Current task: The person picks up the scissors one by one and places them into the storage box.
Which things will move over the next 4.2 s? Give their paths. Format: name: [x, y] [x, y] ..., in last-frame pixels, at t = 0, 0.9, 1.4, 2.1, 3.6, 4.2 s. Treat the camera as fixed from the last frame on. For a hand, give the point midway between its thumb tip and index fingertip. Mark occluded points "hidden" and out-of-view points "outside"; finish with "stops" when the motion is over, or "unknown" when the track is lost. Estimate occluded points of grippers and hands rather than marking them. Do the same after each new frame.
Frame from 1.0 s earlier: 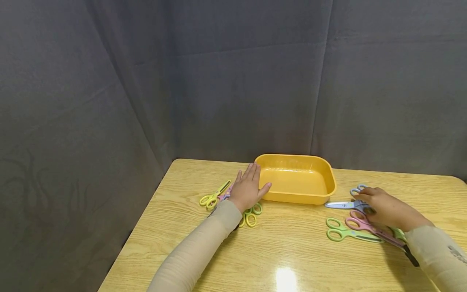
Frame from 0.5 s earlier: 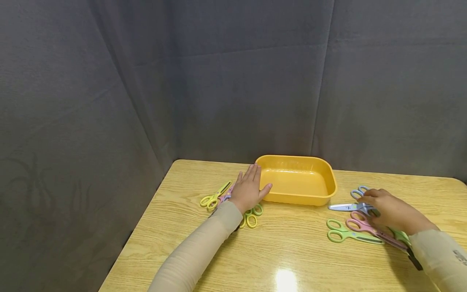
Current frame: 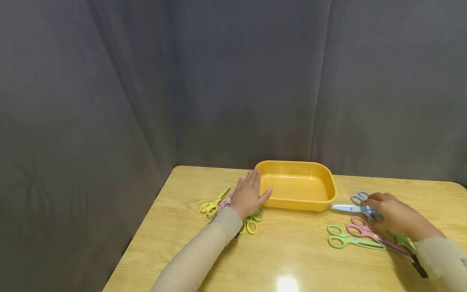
light blue scissors: [357, 209] [362, 200] [362, 196] [357, 186] [320, 174] [306, 177]
right hand: [357, 211] [362, 203] [364, 200] [357, 192] [320, 180] [307, 182]

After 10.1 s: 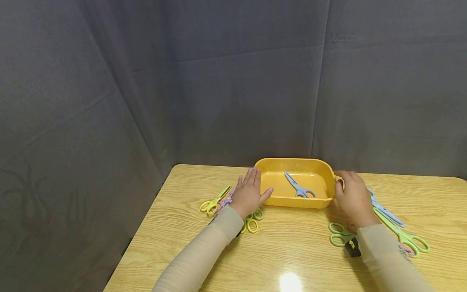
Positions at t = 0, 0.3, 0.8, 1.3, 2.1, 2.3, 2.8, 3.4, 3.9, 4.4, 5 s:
light blue scissors: [381, 208] [381, 208] [381, 208] [353, 194] [354, 194] [355, 193] [356, 192] [356, 193] [355, 191] [353, 191] [347, 183]
right hand: [332, 175] [339, 179] [348, 185] [355, 192] [355, 196] [354, 195] [354, 192] [353, 190] [351, 189] [348, 187] [345, 180]

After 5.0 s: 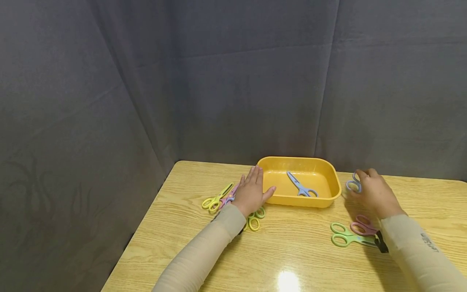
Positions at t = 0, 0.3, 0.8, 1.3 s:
light blue scissors: [355, 184] [353, 180] [345, 173] [329, 168]
right hand: [347, 180] [345, 176] [337, 169] [322, 165]

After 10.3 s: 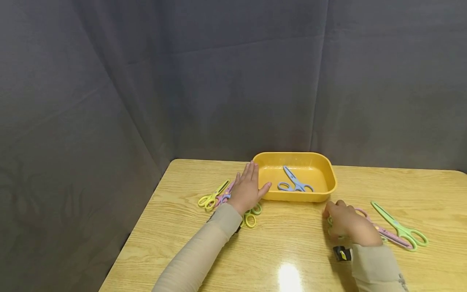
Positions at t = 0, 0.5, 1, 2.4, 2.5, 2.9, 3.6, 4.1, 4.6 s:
light green scissors: [350, 231] [350, 231] hidden [349, 206] [347, 204] [342, 201] [336, 182] [332, 176] [316, 176]

